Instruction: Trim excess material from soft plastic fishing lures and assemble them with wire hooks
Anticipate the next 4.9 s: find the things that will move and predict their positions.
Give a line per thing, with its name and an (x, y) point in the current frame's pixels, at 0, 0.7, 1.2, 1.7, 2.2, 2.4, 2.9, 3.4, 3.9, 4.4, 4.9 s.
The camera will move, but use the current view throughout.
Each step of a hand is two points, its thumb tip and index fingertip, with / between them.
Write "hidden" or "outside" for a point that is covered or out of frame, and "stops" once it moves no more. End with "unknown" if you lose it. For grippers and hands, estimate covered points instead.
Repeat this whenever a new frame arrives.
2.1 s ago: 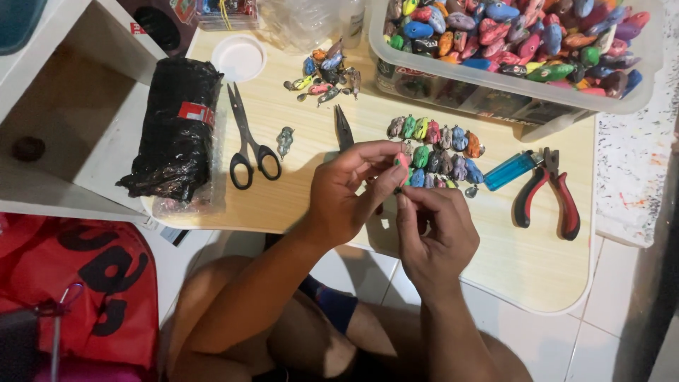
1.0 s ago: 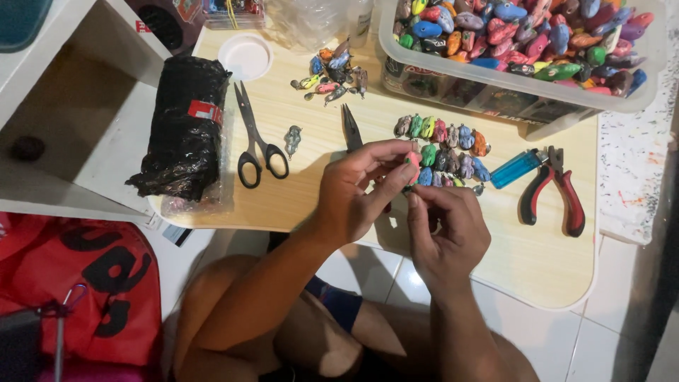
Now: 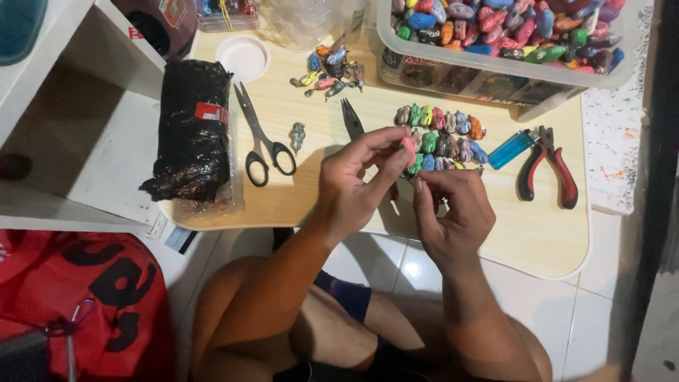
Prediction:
pink soft plastic frog lure: (408, 152) (411, 146) (415, 144) (412, 147) (411, 154) (409, 154) (426, 161) (439, 160) (455, 175) (456, 161) (432, 168)
left hand: (411, 152)/(410, 130) (413, 153)/(410, 129) (418, 154)/(416, 130) (416, 154)/(413, 131) (412, 156)/(411, 135) (408, 157)/(408, 137) (429, 169)/(428, 148) (436, 167)/(439, 146) (457, 172)/(463, 165) (455, 157)/(472, 141) (438, 171)/(447, 155)
right hand: (421, 177)/(424, 169) (419, 180)/(425, 169) (421, 179)/(429, 167) (420, 180)/(420, 169) (419, 182)/(419, 173) (418, 183)/(419, 173) (424, 181)/(422, 178) (467, 176)/(477, 154) (499, 169)/(503, 166) (532, 156)/(576, 139) (454, 171)/(451, 165)

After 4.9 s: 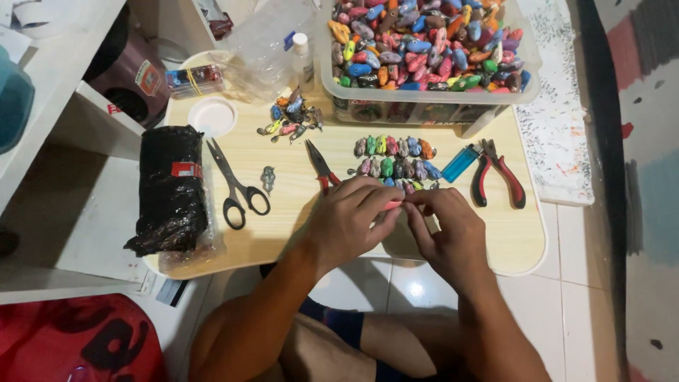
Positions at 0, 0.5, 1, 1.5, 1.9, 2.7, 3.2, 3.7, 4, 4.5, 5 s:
pink soft plastic frog lure: (392, 205) (383, 206) (386, 208) (381, 207) (380, 205) (407, 193) (403, 197) (409, 199) (407, 201) (408, 200) (413, 204)
left hand: (396, 207)/(401, 192) (390, 205)/(392, 204) (390, 207)/(394, 203) (385, 205)/(391, 204) (386, 204)/(387, 204) (380, 199)/(382, 197) (383, 194)/(384, 192) (388, 197)/(398, 192) (391, 202)/(397, 196) (389, 193)/(391, 194) (395, 209)/(397, 202)
right hand: (411, 204)/(408, 200) (406, 204)/(407, 206) (400, 207)/(403, 207) (407, 211)/(407, 212) (409, 206)/(411, 207) (410, 198)/(410, 182) (402, 203)/(403, 189) (405, 204)/(408, 190) (409, 206)/(408, 192) (425, 203)/(428, 198) (428, 199)/(428, 192)

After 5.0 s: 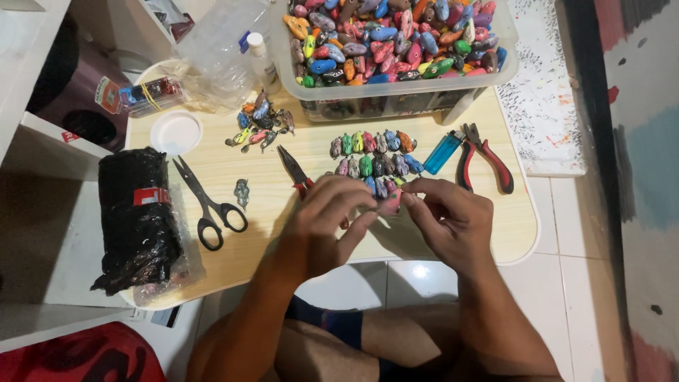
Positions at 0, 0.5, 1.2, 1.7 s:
right hand: (407, 194)/(406, 188) (389, 203)/(389, 198) (389, 203)/(391, 202) (396, 203)/(393, 200)

